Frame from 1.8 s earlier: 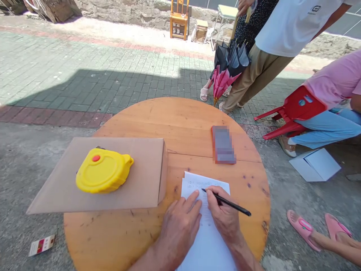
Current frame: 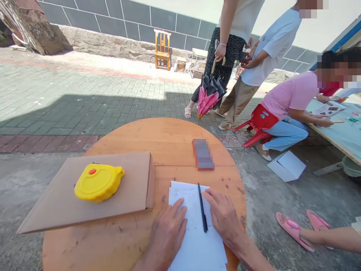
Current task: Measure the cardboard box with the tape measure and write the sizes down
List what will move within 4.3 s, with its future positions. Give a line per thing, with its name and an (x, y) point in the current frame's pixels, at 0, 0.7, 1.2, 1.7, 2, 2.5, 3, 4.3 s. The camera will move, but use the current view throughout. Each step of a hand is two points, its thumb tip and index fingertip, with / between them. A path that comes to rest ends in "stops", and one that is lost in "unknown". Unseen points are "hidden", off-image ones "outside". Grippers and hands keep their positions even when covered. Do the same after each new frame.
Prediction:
yellow tape measure: (98, 182) (98, 182) (98, 182) (98, 182) (98, 182) (98, 182) (98, 182) (155, 198)
brown cardboard box: (96, 191) (96, 191) (96, 191) (96, 191) (96, 191) (96, 191) (104, 194) (106, 190)
left hand: (180, 216)/(187, 210) (180, 219)/(187, 211) (183, 229)/(187, 211) (182, 231)/(185, 213) (180, 237)/(184, 216) outside/(26, 254) outside/(30, 188) unknown
right hand: (214, 201)/(202, 193) (198, 166)/(210, 155) (211, 168)/(213, 161) (221, 197)/(219, 187) (225, 205)/(222, 195) (223, 206)/(221, 196) unknown

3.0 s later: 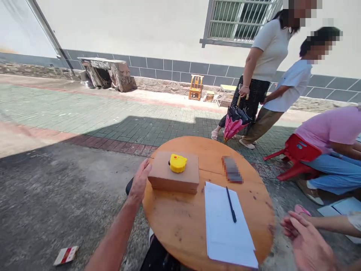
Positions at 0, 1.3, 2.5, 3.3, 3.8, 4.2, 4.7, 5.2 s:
yellow tape measure: (178, 163) (208, 172) (216, 201) (227, 266) (237, 268) (248, 221) (236, 181) (241, 182)
brown cardboard box: (174, 172) (177, 169) (173, 185) (179, 193) stops

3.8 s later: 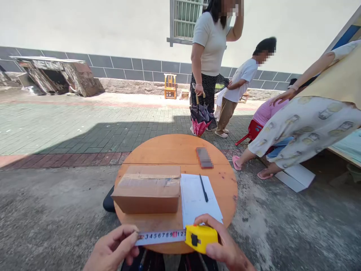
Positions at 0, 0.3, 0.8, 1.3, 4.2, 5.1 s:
yellow tape measure: (201, 239) (208, 197) (202, 166) (207, 166) (157, 239) (159, 207)
brown cardboard box: (148, 189) (148, 189) (148, 189) (148, 189) (155, 169) (157, 164)
left hand: (133, 227)/(134, 229) (116, 184)/(119, 183) (126, 164)/(127, 169) (133, 164)/(131, 168) (138, 153)/(140, 151) (133, 167)/(137, 160)
right hand: (208, 252)/(195, 229) (211, 198)/(203, 191) (200, 160)/(199, 168) (204, 160)/(203, 168) (146, 261)/(149, 234) (154, 198)/(150, 200)

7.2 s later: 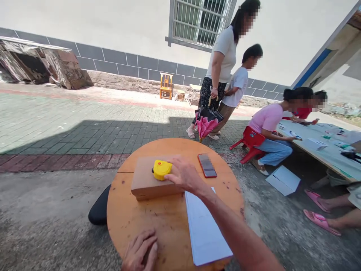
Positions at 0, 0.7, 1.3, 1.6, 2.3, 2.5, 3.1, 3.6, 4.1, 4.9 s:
black pen: (211, 203) (213, 200) (232, 195) (218, 190) (213, 190) stops
left hand: (154, 244)/(156, 238) (201, 226)/(206, 219) (200, 213)/(205, 211) (200, 209)/(205, 204) (200, 210)/(203, 202) stops
right hand: (166, 176)/(167, 164) (215, 200)/(214, 203) (220, 191)/(219, 193) (207, 187)/(206, 190) stops

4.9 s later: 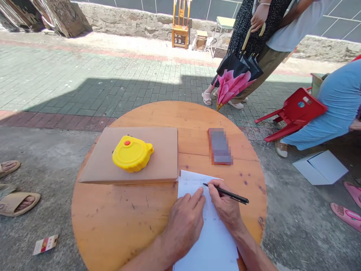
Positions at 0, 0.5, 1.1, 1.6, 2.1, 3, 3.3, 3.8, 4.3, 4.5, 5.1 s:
black pen: (226, 193) (227, 194) (229, 194) (233, 195) (229, 194) (237, 194) (225, 196) (220, 200) stops
left hand: (196, 210)/(205, 199) (196, 210)/(205, 199) (196, 210)/(205, 199) (196, 211)/(205, 200) (196, 209)/(205, 199) (196, 210)/(205, 200) (196, 210)/(205, 201) (196, 223)/(204, 214) (169, 257)/(176, 234) (175, 266)/(181, 244) (120, 254)/(122, 228)
right hand: (211, 184)/(207, 188) (212, 184)/(209, 188) (213, 185)/(210, 188) (216, 184)/(213, 188) (213, 184)/(210, 187) (221, 181)/(219, 179) (223, 188)/(217, 177) (239, 217)/(225, 199) (243, 227)/(232, 210) (241, 228)/(231, 211) (234, 222)/(228, 206)

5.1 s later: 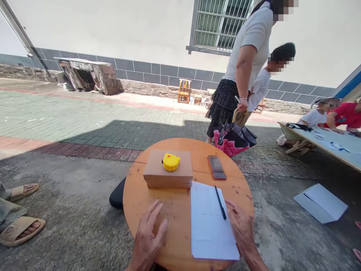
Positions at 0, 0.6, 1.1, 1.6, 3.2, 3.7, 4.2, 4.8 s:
yellow tape measure: (171, 162) (171, 162) (196, 164) (205, 196) outside outside (234, 260) (224, 180)
brown cardboard box: (169, 169) (167, 169) (169, 167) (163, 186) (163, 200) stops
left hand: (163, 219)/(163, 205) (147, 167)/(145, 163) (149, 170)/(150, 165) (137, 200)/(134, 189) unknown
right hand: (229, 208)/(225, 202) (167, 169)/(173, 151) (191, 165)/(197, 158) (208, 195)/(204, 187) outside outside outside/(223, 244) (223, 186)/(217, 179)

